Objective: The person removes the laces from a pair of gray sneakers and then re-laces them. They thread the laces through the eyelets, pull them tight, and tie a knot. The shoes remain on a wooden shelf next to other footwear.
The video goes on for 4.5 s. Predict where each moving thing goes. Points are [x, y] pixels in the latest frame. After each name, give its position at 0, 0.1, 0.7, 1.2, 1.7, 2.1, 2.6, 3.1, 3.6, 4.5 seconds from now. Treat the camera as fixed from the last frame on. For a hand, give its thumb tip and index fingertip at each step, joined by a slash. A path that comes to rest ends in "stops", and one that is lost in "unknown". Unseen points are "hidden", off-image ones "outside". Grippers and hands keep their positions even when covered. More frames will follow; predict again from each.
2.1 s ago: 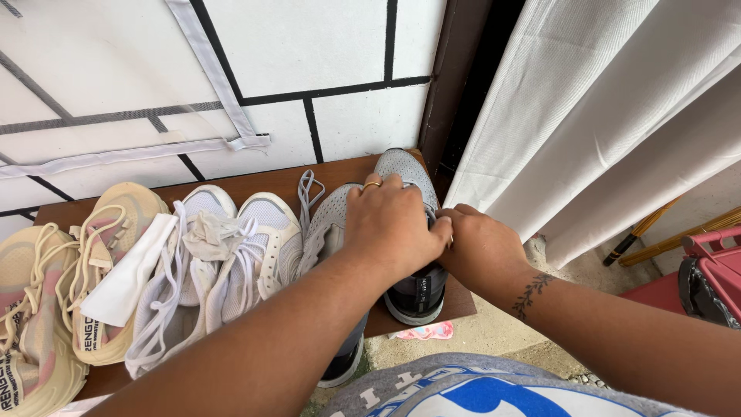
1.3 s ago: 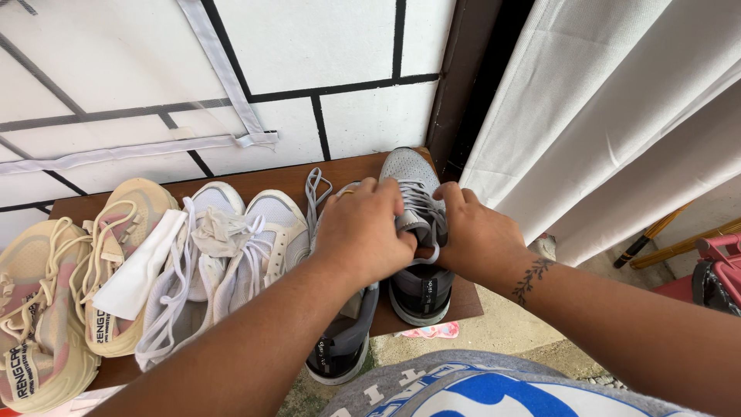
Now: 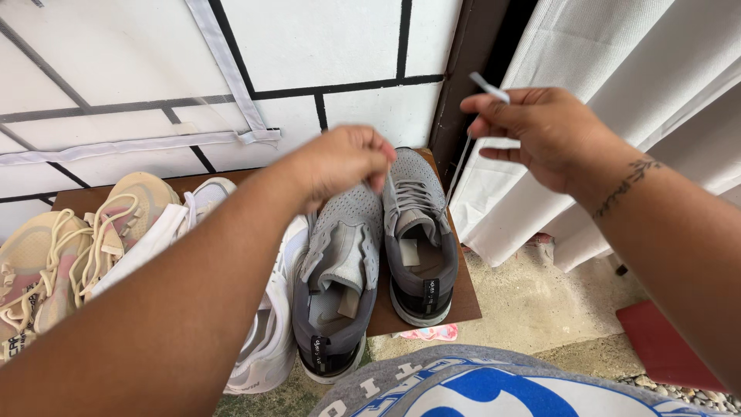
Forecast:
gray shoelace: [415, 199] [415, 194] [420, 178] [419, 177] [423, 182] [420, 172] [429, 164] [419, 162] [413, 171] [410, 211]
left hand: [389, 166]/[396, 162] [386, 124]/[394, 126] [411, 67]/[405, 47] [398, 103]/[402, 112] [412, 94]/[429, 134] [429, 99]/[437, 117] [436, 97]/[440, 114] [429, 90]/[434, 103] [413, 112]/[419, 123] [312, 205]/[304, 210]
right hand: [481, 102]/[467, 114] [491, 80]/[475, 90] [462, 68]/[450, 47] [456, 85]/[442, 82] [436, 117]/[434, 86] [434, 103]/[424, 113] [456, 78]/[415, 147] [440, 95]/[418, 120] [429, 122]/[437, 116] [498, 217]/[507, 209]

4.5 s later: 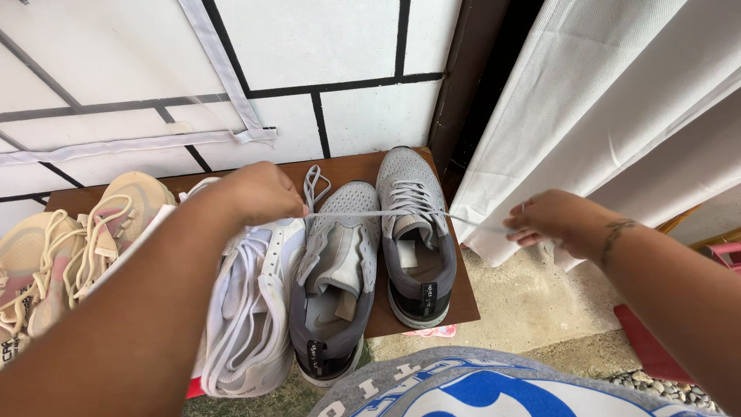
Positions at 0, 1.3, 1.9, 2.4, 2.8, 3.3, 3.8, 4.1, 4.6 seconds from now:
gray shoelace: [411, 212] [413, 211] [424, 195] [428, 194] [420, 202] [427, 201] [424, 205] [418, 206] [419, 201]
left hand: [311, 206]/[303, 211] [380, 206]/[364, 218] [418, 168]/[424, 180] [425, 182]/[430, 180] [419, 177]/[419, 175] [424, 196]/[413, 197] [411, 198]/[404, 202] [391, 237]/[371, 229] [416, 249]/[387, 241]
right hand: [500, 218]/[509, 210] [462, 218]/[464, 223] [441, 167]/[431, 179] [429, 179]/[427, 183] [426, 185]/[429, 188] [426, 184]/[434, 187] [443, 183]/[440, 192] [459, 192]/[458, 202] [457, 191]/[452, 192]

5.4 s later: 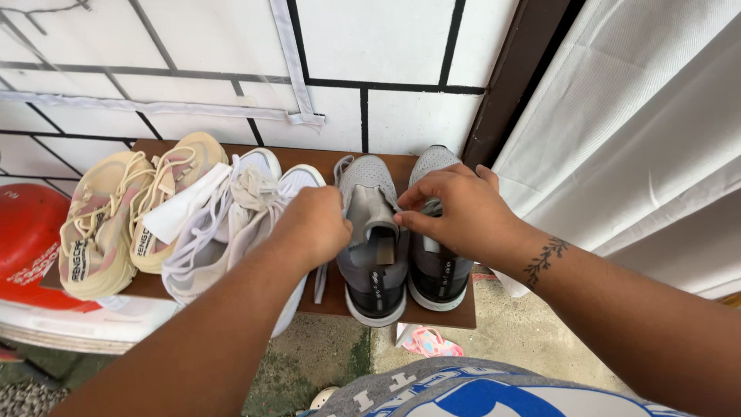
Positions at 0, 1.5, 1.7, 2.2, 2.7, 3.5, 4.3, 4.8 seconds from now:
gray sneaker: [372, 234] [348, 203] [360, 212] [376, 220] [367, 233] [360, 231] [349, 228] [337, 344]
blue insole: hidden hidden hidden hidden [373, 218] [350, 215] [315, 200] [308, 234]
left hand: [347, 226]/[334, 220] [367, 239]/[361, 232] [382, 249]/[364, 232] [371, 236]/[368, 233] [375, 227]/[363, 222] [356, 187]/[355, 204] [321, 165]/[324, 181] [271, 192]/[280, 206]
right hand: [400, 224]/[405, 208] [398, 230]/[406, 214] [410, 228]/[414, 215] [413, 231]/[395, 212] [411, 241]/[398, 237] [386, 251]/[399, 242] [394, 240]/[399, 229] [375, 293]/[403, 257]

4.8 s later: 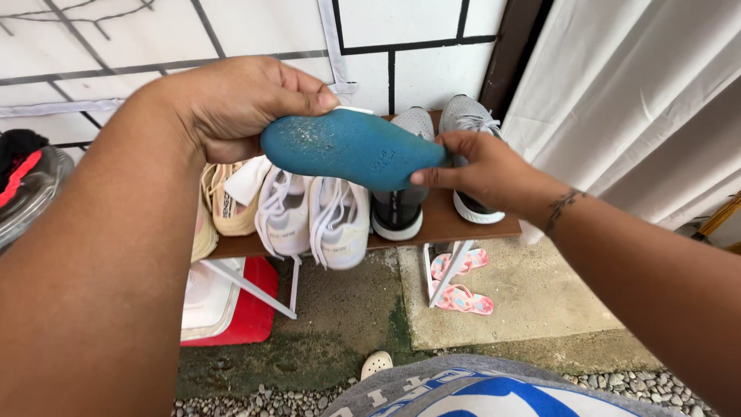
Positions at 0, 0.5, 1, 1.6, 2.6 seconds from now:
blue insole: [353, 148] [476, 269] [563, 315] [569, 328] [563, 275]
left hand: [329, 104]/[332, 121] [439, 172]/[402, 194] [511, 210]/[512, 220] [480, 197]/[485, 232] [469, 237]/[461, 288]
right hand: [414, 186]/[423, 165] [486, 288]/[470, 259] [556, 288]/[523, 281] [580, 294]/[532, 282] [588, 286]/[559, 281]

